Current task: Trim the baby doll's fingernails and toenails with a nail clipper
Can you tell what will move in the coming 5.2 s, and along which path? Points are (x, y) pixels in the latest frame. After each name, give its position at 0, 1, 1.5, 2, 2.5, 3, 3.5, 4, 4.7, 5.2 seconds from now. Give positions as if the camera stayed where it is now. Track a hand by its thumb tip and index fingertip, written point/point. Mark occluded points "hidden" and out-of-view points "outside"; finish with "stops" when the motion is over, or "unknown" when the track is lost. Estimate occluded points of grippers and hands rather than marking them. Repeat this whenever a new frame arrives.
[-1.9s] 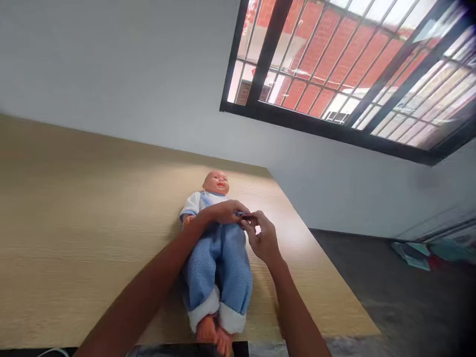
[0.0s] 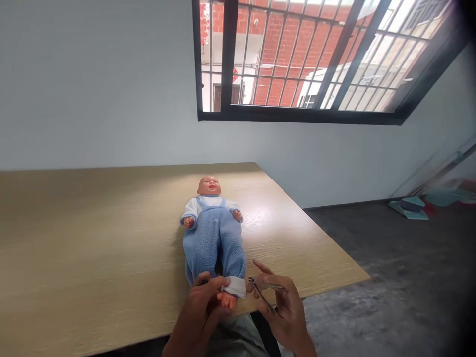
metal nail clipper: (264, 291) (238, 332) (246, 327) (242, 325) (232, 325) (233, 318) (226, 320) (219, 321) (218, 335) (211, 331)
left hand: (222, 301)/(229, 286) (224, 301)/(228, 287) (225, 301)/(228, 288) (222, 301)/(225, 286) (222, 300)/(226, 287) (221, 303)/(224, 288) (224, 302)/(230, 290) (224, 304)/(229, 290) (225, 299)/(229, 289) (218, 314)/(224, 286)
right hand: (258, 302)/(260, 282) (227, 345)/(234, 338) (231, 342)/(238, 318) (237, 332)/(235, 322) (225, 323)/(226, 324) (225, 323)/(229, 311) (231, 315)/(223, 322) (225, 315)/(221, 323) (221, 322)/(215, 319) (212, 320)/(211, 318)

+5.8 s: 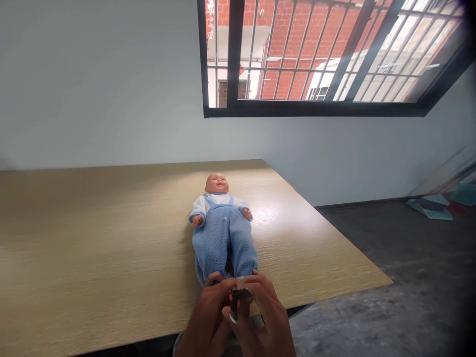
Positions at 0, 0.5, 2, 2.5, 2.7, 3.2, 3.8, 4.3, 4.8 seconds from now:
metal nail clipper: (238, 300) (236, 296) (245, 294) (248, 301) (249, 288) (244, 285) (238, 281) (226, 277) (228, 285)
baby doll in blue overalls: (222, 231) (222, 231) (224, 232) (220, 233) (218, 231) (215, 230) (210, 228) stops
left hand: (230, 312)/(237, 284) (228, 307)/(242, 294) (231, 306)/(239, 301) (223, 297)/(226, 296) (224, 289)/(229, 288) (218, 277)/(223, 266) (222, 273)/(226, 264) stops
right hand: (233, 297)/(235, 303) (229, 297)/(230, 304) (240, 300)/(239, 288) (244, 315)/(241, 296) (249, 301)/(244, 283) (242, 294)/(240, 277) (236, 283)/(235, 280) (236, 291)/(221, 294) (233, 297)/(229, 300)

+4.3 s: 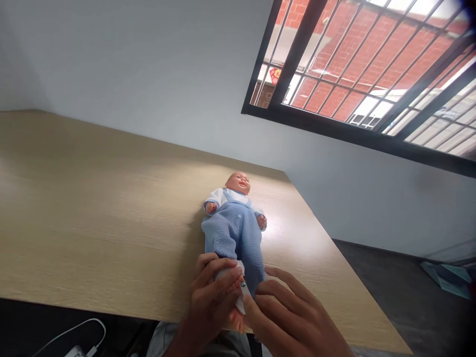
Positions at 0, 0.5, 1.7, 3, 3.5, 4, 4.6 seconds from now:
metal nail clipper: (245, 290) (247, 300) (240, 298) (236, 300) (235, 301) (233, 302) (230, 302)
left hand: (233, 279)/(243, 272) (235, 280)/(243, 272) (232, 278)/(243, 272) (229, 278)/(225, 290) (228, 280)/(226, 287) stops
right hand: (257, 310)/(237, 306) (253, 317)/(246, 317) (255, 306)/(235, 317) (247, 312)/(233, 316) (245, 311)/(229, 322) (240, 313)/(230, 324) (237, 314)/(223, 324)

